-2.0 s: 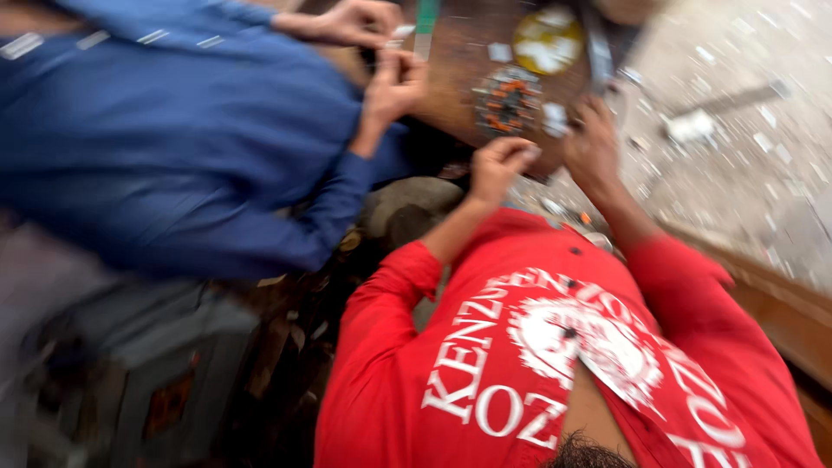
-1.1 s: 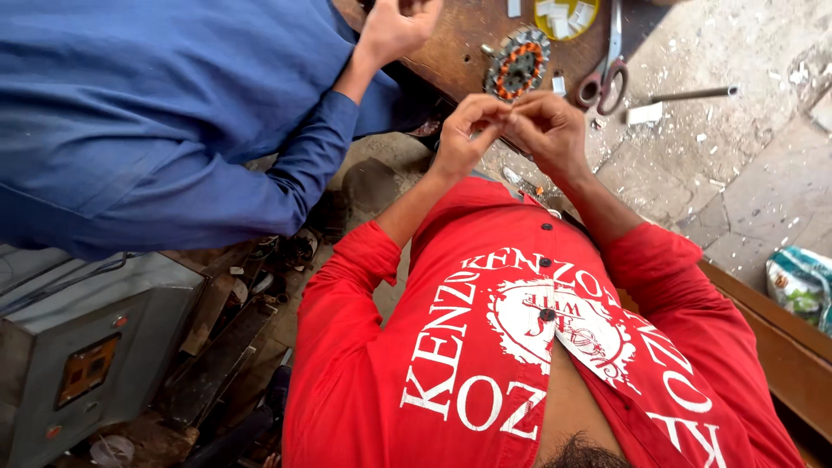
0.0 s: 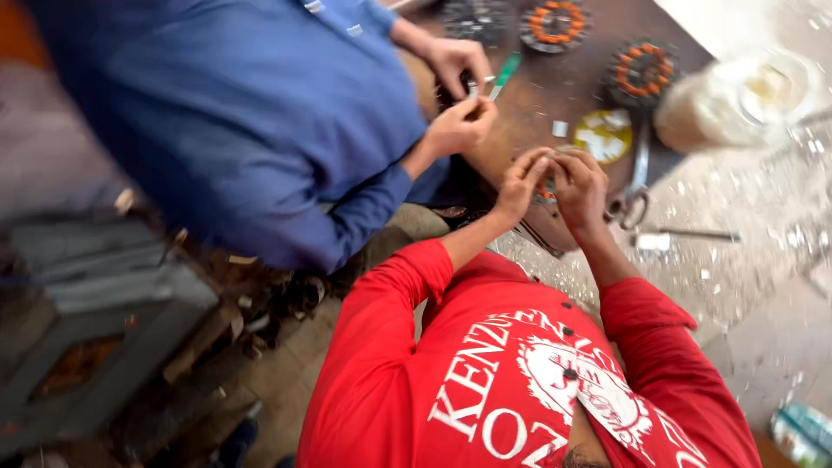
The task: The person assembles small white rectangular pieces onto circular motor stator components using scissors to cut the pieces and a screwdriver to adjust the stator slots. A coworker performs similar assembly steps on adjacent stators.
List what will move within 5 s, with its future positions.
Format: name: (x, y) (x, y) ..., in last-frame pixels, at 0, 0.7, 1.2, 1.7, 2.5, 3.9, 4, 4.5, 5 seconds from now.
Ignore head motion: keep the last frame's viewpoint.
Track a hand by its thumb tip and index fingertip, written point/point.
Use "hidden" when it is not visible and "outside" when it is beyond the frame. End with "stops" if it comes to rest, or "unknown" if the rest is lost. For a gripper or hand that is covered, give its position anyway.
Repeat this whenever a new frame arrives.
small white insulation piece: hidden (590, 202) (596, 202) (571, 216) (563, 183) hidden hidden hidden hidden
small white insulation piece: (596, 211) (596, 211) (596, 211) (596, 211) hidden (578, 204) (578, 208) (595, 206) (560, 217)
left hand: (540, 160)/(543, 150) (544, 173)/(540, 161) (537, 211)/(539, 194) (544, 219)/(549, 213) (532, 178)/(539, 164) (537, 156)/(537, 151) (545, 159)/(542, 150) (555, 159)/(546, 145) (552, 215)/(554, 210)
right hand: (553, 160)/(557, 157) (576, 210)/(584, 201) (584, 202)/(588, 198) (553, 224)/(554, 216) (552, 188)/(556, 188) (583, 214)/(582, 204) (585, 213)/(579, 198) (594, 193)/(595, 187) (569, 211)/(564, 202)

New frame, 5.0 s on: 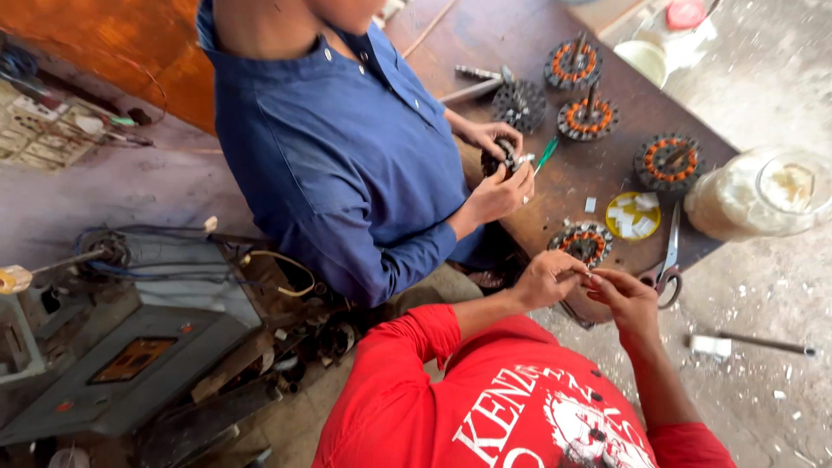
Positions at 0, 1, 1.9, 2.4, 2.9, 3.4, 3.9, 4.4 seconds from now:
left hand: (581, 280)/(583, 275) (558, 228)/(569, 220) (567, 230)/(578, 226) (570, 227)/(583, 224) (569, 225)/(581, 221) (569, 226)/(581, 221) (573, 219)/(574, 212) (573, 223)/(574, 219)
right hand: (597, 281)/(593, 272) (576, 236)/(580, 235) (578, 231)/(583, 234) (579, 235)/(579, 230) (582, 227)/(588, 221) (583, 226)/(592, 213) (607, 225)/(624, 213) (602, 287)/(613, 280)

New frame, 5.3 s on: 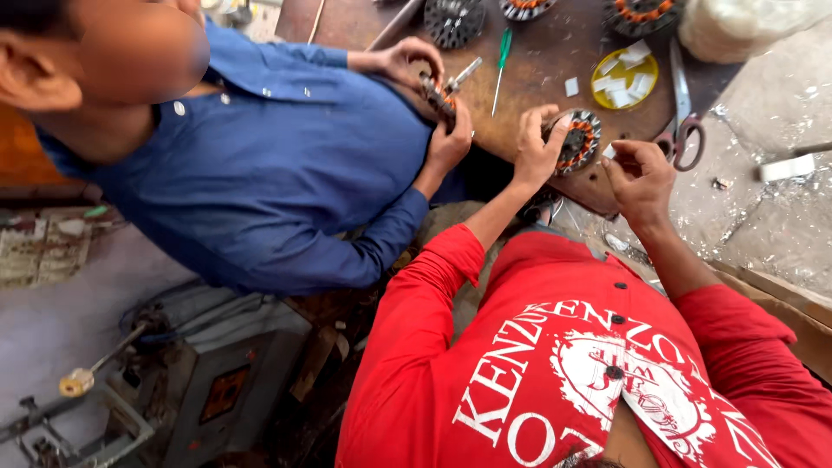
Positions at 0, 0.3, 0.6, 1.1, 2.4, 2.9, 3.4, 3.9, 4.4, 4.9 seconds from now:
stator with orange coils: (572, 140) (575, 150) (575, 150) (575, 150) (555, 178) (585, 161) (580, 144) stops
small white insulation piece: (608, 152) (572, 182) (559, 194) (572, 156) hidden hidden hidden hidden hidden hidden
left hand: (564, 121)/(554, 109) (564, 190)/(569, 182) (555, 194)/(555, 191) (552, 161)/(559, 151) (556, 142)/(569, 129) (567, 142)/(563, 132) (563, 173)/(544, 151) (553, 192)/(538, 167) stops
right hand: (606, 162)/(615, 147) (579, 184)/(575, 180) (568, 197)/(563, 193) (573, 160)/(578, 159) (565, 146)/(572, 140) (661, 123)/(666, 125) (640, 121)/(646, 102) (640, 118)/(654, 92) (643, 111)/(655, 98) (643, 107)/(652, 98)

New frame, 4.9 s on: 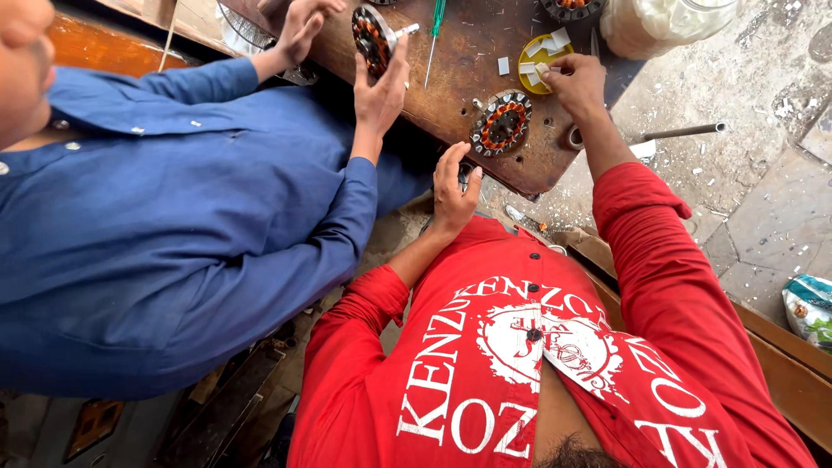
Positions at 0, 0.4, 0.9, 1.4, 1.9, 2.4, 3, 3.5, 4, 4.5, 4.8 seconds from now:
scissors with brown handles: (588, 104) (588, 104) (588, 104) (588, 104) (572, 89) (561, 115) (543, 172) (545, 170) (540, 184) (529, 188) (535, 177)
white insulation strip: (542, 70) (525, 89) (532, 160) (521, 154) (495, 153) (498, 142) (505, 143) (506, 142) (491, 140) (491, 142) (496, 149)
left hand: (476, 169)/(465, 144) (492, 146)/(485, 119) (530, 164)/(534, 137) (513, 148)/(523, 140) (501, 155)/(504, 145) (499, 144)/(503, 133) (510, 141)/(514, 133) (506, 142)/(508, 134) (486, 143)/(487, 133) (493, 144)/(494, 135) (498, 149)/(501, 141)
right hand: (546, 74)/(553, 65) (538, 98)/(538, 94) (532, 166)/(536, 156) (535, 158)/(533, 148) (560, 121)/(570, 102) (544, 138)/(553, 128) (494, 205)/(517, 166) (497, 198)/(517, 174) (499, 210)/(518, 188) (488, 218)/(505, 188) (490, 213)/(510, 177)

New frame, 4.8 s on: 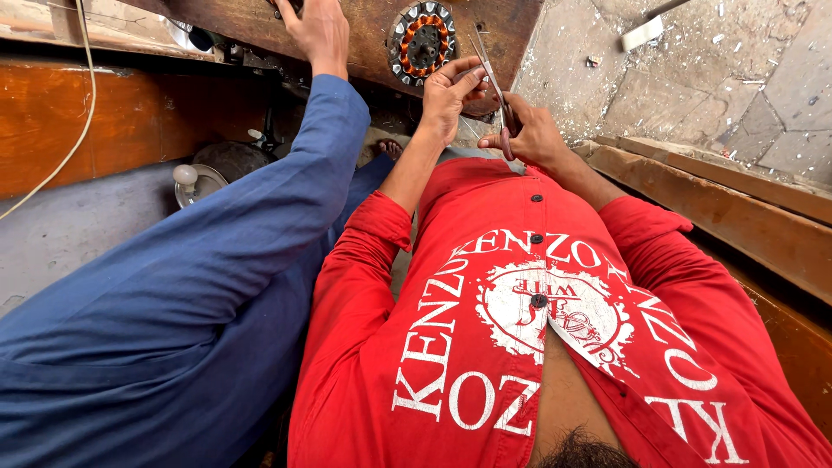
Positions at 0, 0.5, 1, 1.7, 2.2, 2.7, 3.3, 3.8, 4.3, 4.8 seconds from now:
scissors with brown handles: (498, 97) (501, 100) (510, 90) (499, 90) (505, 86) (505, 94) (493, 94) (502, 71) (527, 2) (527, 2)
white insulation strip: (476, 72) (476, 76) (465, 60) (476, 65) (471, 64) (451, 58) (474, 74) (480, 77) (466, 69) (471, 64)
left hand: (478, 71)/(480, 60) (479, 74)/(481, 62) (463, 64)/(464, 51) (480, 69)/(481, 58) (470, 67)/(472, 54) (456, 56)/(459, 39) (473, 71)/(475, 61) (477, 73)/(477, 62) (463, 67)/(469, 58) (457, 62)/(468, 54)
right hand: (480, 147)/(497, 100) (482, 142)/(495, 100) (497, 135)/(509, 105) (481, 144)/(500, 102) (485, 128)/(505, 93) (487, 137)/(502, 107) (475, 148)/(490, 99) (489, 119)/(510, 82) (480, 79)/(475, 59) (466, 69)/(465, 58)

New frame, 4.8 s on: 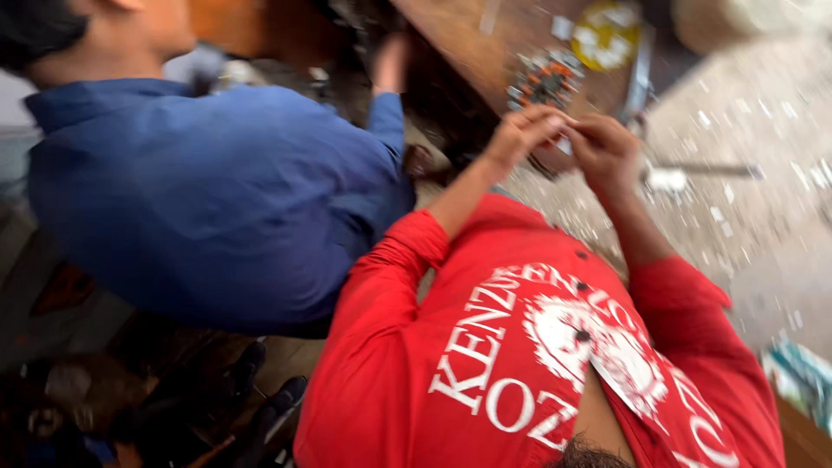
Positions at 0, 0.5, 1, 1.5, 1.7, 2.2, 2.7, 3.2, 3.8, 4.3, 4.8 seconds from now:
stator with orange coils: (546, 81) (546, 81) (540, 86) (547, 73) (533, 81) (538, 95) (535, 101) (528, 96) (535, 99) (533, 93) (542, 109)
white insulation strip: (567, 125) (534, 111) hidden hidden hidden hidden hidden hidden hidden hidden hidden
left hand: (553, 117)/(564, 116) (531, 107)/(532, 108) (514, 74)/(527, 63) (524, 78)/(536, 66) (520, 80)/(531, 70) (522, 78)/(531, 63) (518, 78)/(524, 67) (516, 75)/(519, 70) (521, 77)/(524, 72) (533, 80)/(528, 75) (538, 80)/(538, 78)
right hand: (565, 127)/(570, 118) (533, 113)/(540, 108) (533, 88)/(535, 87) (535, 86)/(536, 84) (528, 94)/(528, 82) (533, 79)/(538, 48) (528, 80)/(530, 61) (533, 74)/(528, 56) (538, 80)/(537, 64) (539, 82)/(544, 56) (555, 123)/(561, 87)

